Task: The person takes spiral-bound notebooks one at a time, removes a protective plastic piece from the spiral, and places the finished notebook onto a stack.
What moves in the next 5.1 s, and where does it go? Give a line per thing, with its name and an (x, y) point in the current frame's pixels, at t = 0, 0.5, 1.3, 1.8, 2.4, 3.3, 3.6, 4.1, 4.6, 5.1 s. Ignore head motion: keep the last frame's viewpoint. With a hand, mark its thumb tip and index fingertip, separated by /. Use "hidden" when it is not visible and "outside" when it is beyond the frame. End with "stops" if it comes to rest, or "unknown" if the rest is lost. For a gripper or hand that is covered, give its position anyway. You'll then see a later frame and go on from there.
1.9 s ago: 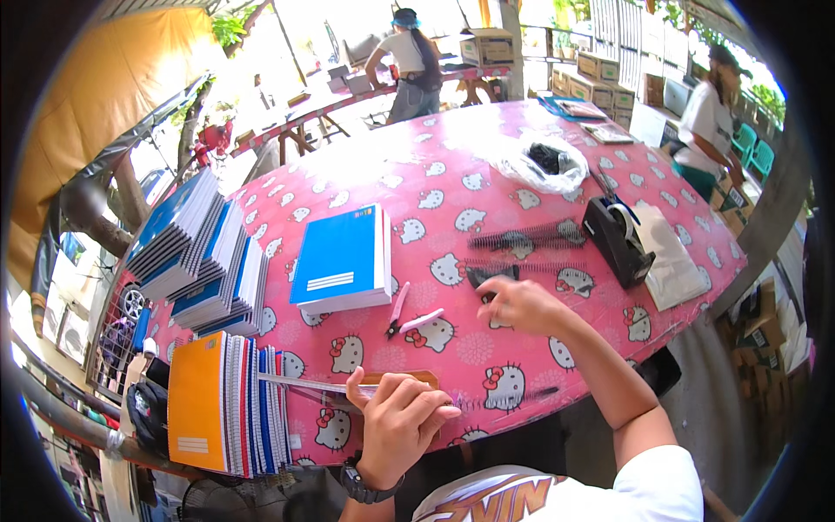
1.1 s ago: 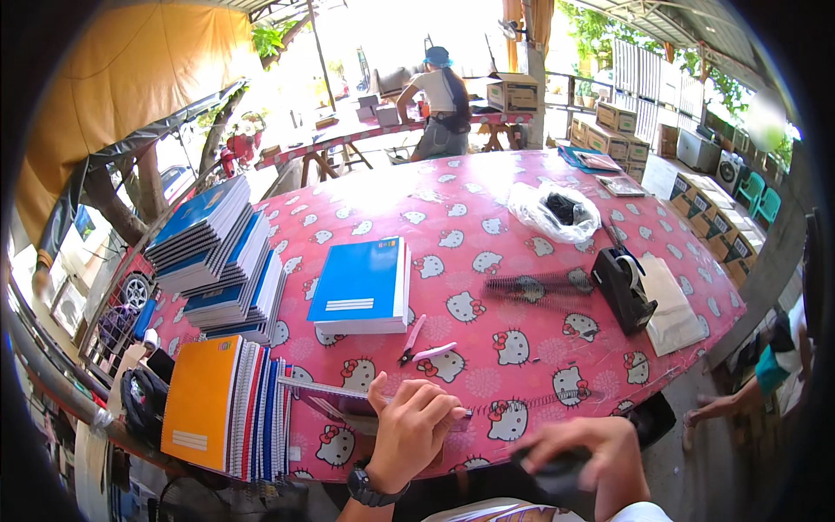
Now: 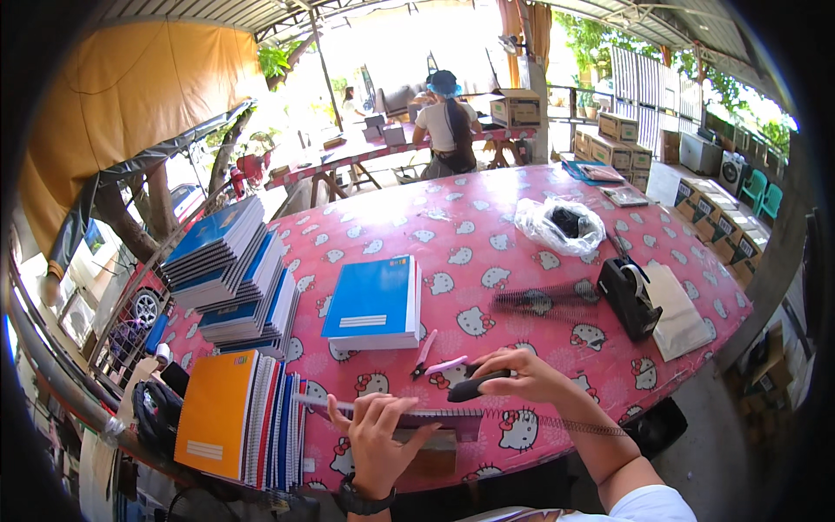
maroon notebook: (398, 422) (389, 428) (379, 431) (397, 427) (407, 420) (412, 416) (409, 417) (467, 411) (452, 430) (420, 394)
black curved rubber piece: (475, 386) (455, 386) (410, 414) (390, 399) (393, 373) (343, 383) (413, 336) (529, 340) stops
black spiral coil: (522, 418) (502, 423) (472, 430) (443, 415) (439, 399) (419, 397) (426, 399) (489, 395) (381, 414) (310, 419)
left hand: (436, 426)/(416, 416) (407, 427)/(383, 415) (398, 433)/(343, 385) (325, 408)/(313, 390) (328, 405)/(307, 384) (319, 403)/(309, 385) (319, 400)/(312, 382) (447, 400)/(436, 384) (447, 425)/(432, 423) (363, 426)/(308, 401)
right hand: (482, 388)/(472, 377) (466, 388)/(448, 382) (421, 422)/(401, 412) (417, 403)/(393, 398) (381, 377)/(372, 374) (345, 367)/(339, 376) (417, 349)/(420, 326) (497, 403)/(493, 361) (450, 439)/(458, 414) (510, 313)/(506, 300)

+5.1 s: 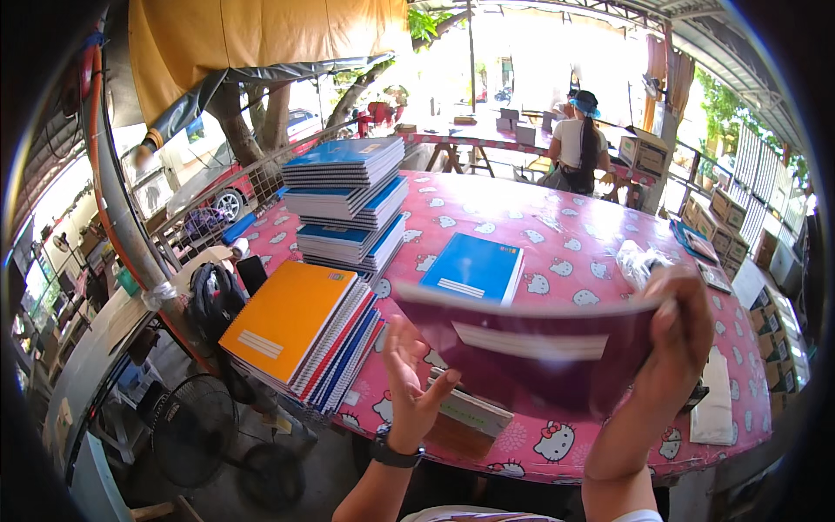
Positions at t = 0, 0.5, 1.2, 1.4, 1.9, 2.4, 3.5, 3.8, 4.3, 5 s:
maroon notebook: (535, 352) (287, 322) (296, 324) (296, 322) (291, 321) (295, 315) (284, 312) stops
black spiral coil: (383, 354) (325, 338) (338, 336) (335, 336) (329, 334) (328, 335) (314, 327) stops
left hand: (451, 372)/(407, 332) (228, 327)/(220, 320) (213, 342)/(235, 333) (211, 338)/(234, 332) (208, 340)/(231, 336) (214, 332)/(235, 331) (411, 343)/(407, 330) (474, 316)/(475, 291) (473, 291)/(464, 288) (476, 290)/(467, 286)
right hand: (646, 299)/(640, 292) (348, 262)/(355, 262) (369, 268)/(366, 282) (372, 269)/(367, 286) (372, 272)/(366, 288) (360, 277)/(366, 280) (485, 309)/(501, 304) (483, 301)/(496, 295) (496, 308)/(497, 298) (501, 314)/(500, 299)

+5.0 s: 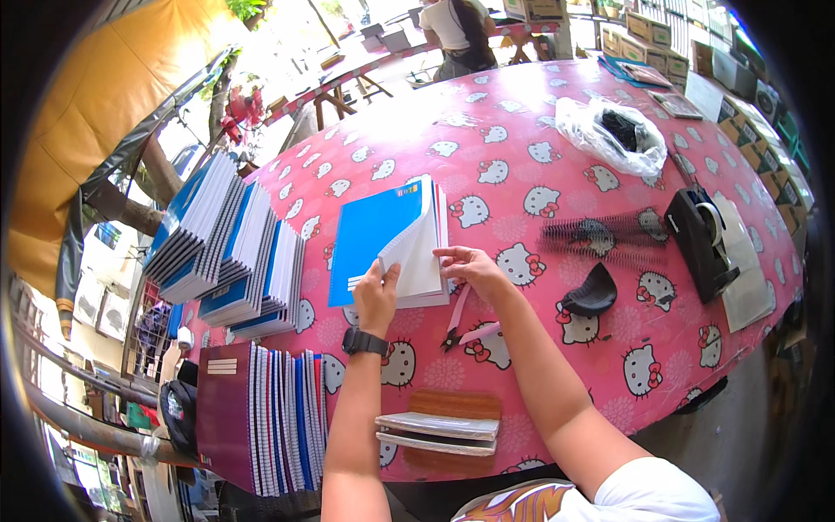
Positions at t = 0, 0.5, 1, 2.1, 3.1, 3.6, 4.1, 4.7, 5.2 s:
light blue notebook: (378, 241) (379, 242) (373, 243) (450, 378) (473, 396) (411, 412) (407, 412) (393, 435) (393, 425)
black spiral coil: hidden hidden hidden hidden hidden hidden (600, 228) (587, 293) (539, 418)
left hand: (396, 264)/(387, 261) (398, 266)/(387, 268) (404, 277)/(391, 268) (307, 439)/(294, 398) (355, 442)/(340, 419) (323, 428)/(312, 397) (285, 415)/(292, 398) (502, 464)/(417, 423) (509, 435)/(486, 414)
right hand: (442, 274)/(434, 253) (436, 270)/(438, 250) (414, 266)/(439, 248) (550, 421)/(546, 412) (559, 426)/(560, 418) (487, 440)/(497, 387) (564, 251)/(569, 239) (649, 225)/(640, 190) (551, 425)/(527, 403)

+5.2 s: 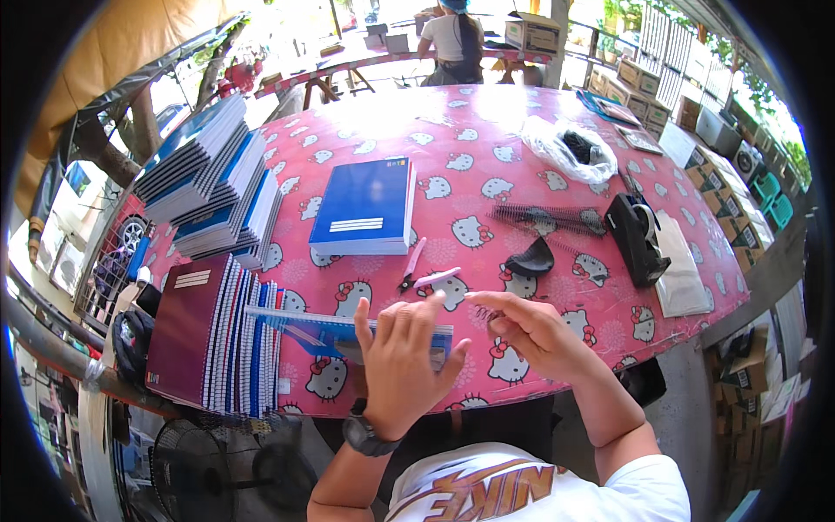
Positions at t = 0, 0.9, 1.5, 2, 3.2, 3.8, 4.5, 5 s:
black curved rubber piece: (531, 258) (531, 258) (521, 262) (541, 415) (474, 320) (464, 298) (457, 305) (429, 292)
light blue notebook: (350, 335) (336, 341) (323, 336) (329, 340) (327, 335) (357, 338) (345, 341) (343, 336)
black spiral coil: (485, 313) (469, 349) (527, 341) (495, 342) (501, 318) (487, 318) (493, 321) (468, 323)
left hand: (458, 336)/(439, 310) (436, 354)/(444, 340) (447, 342)/(447, 334) (444, 335)/(439, 324) (441, 330)/(430, 307) (425, 333)/(396, 322) (405, 331)/(375, 322) (407, 331)/(362, 286)
right hand: (496, 325)/(475, 295) (465, 334)/(441, 293) (519, 279)/(530, 250) (582, 441)/(523, 417) (479, 334)/(461, 308) (489, 309)/(474, 291) (467, 299)/(451, 290) (452, 281)/(425, 277)

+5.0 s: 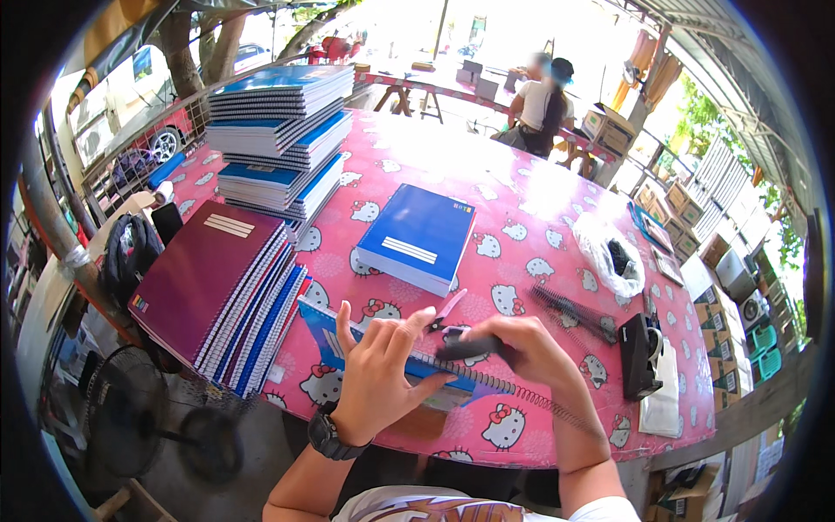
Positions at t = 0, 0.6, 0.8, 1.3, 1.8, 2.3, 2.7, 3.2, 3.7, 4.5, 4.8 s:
black curved rubber piece: (475, 347) (456, 340) (443, 342) (444, 337) (433, 319) (447, 290) (443, 317) (526, 335) (539, 343) stops
light blue notebook: (385, 359) (402, 362) (398, 367) (410, 363) (425, 365) (441, 367) (450, 374) (476, 393) (497, 397) (445, 375) (451, 389)
black spiral coil: (509, 388) (481, 382) (477, 388) (468, 375) (467, 371) (476, 362) (480, 370) (503, 388) (503, 361) (481, 373) (493, 385)
left hand: (446, 375)/(427, 321) (394, 352)/(362, 320) (395, 354)/(363, 331) (350, 324)/(338, 312) (365, 317)/(349, 292) (379, 318)/(365, 279) (395, 324)/(381, 279) (423, 336)/(423, 298) (485, 359)/(490, 330) (350, 319)/(350, 305) (362, 329)/(356, 317)
right hand: (495, 344)/(478, 333) (484, 347)/(467, 333) (477, 343)/(456, 328) (471, 341)/(451, 328) (454, 328)/(439, 314) (464, 306)/(458, 289) (468, 314)/(456, 298) (540, 346)/(531, 333) (503, 379)/(514, 346) (363, 318)/(365, 309) (364, 332)/(375, 323)

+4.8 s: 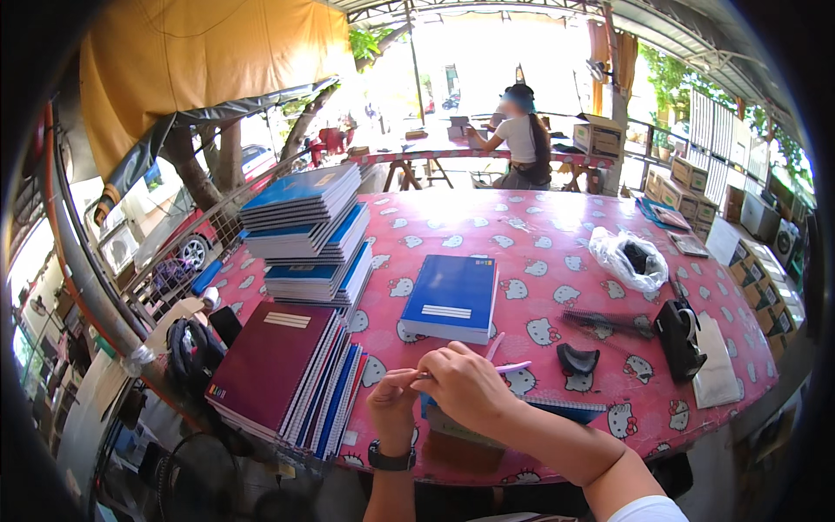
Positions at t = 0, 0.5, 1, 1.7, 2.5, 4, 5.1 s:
light blue notebook: (502, 414) (511, 424) (515, 423) (535, 405) (277, 351) (273, 377) (273, 377)
black spiral coil: (538, 402) (492, 388) (493, 392) (498, 369) hidden (226, 350) (226, 350)
left hand: (419, 382)/(413, 373) (459, 393)/(458, 387) (482, 395)/(476, 384) (498, 375)/(488, 360) (232, 378)/(211, 380) (411, 331)/(405, 323) (414, 331)/(403, 323)
right hand: (420, 382)/(428, 373) (468, 407)/(478, 389) (489, 408)/(505, 397) (506, 372)/(506, 361) (448, 324)/(451, 311) (420, 331)/(412, 321) (428, 309)/(422, 303)

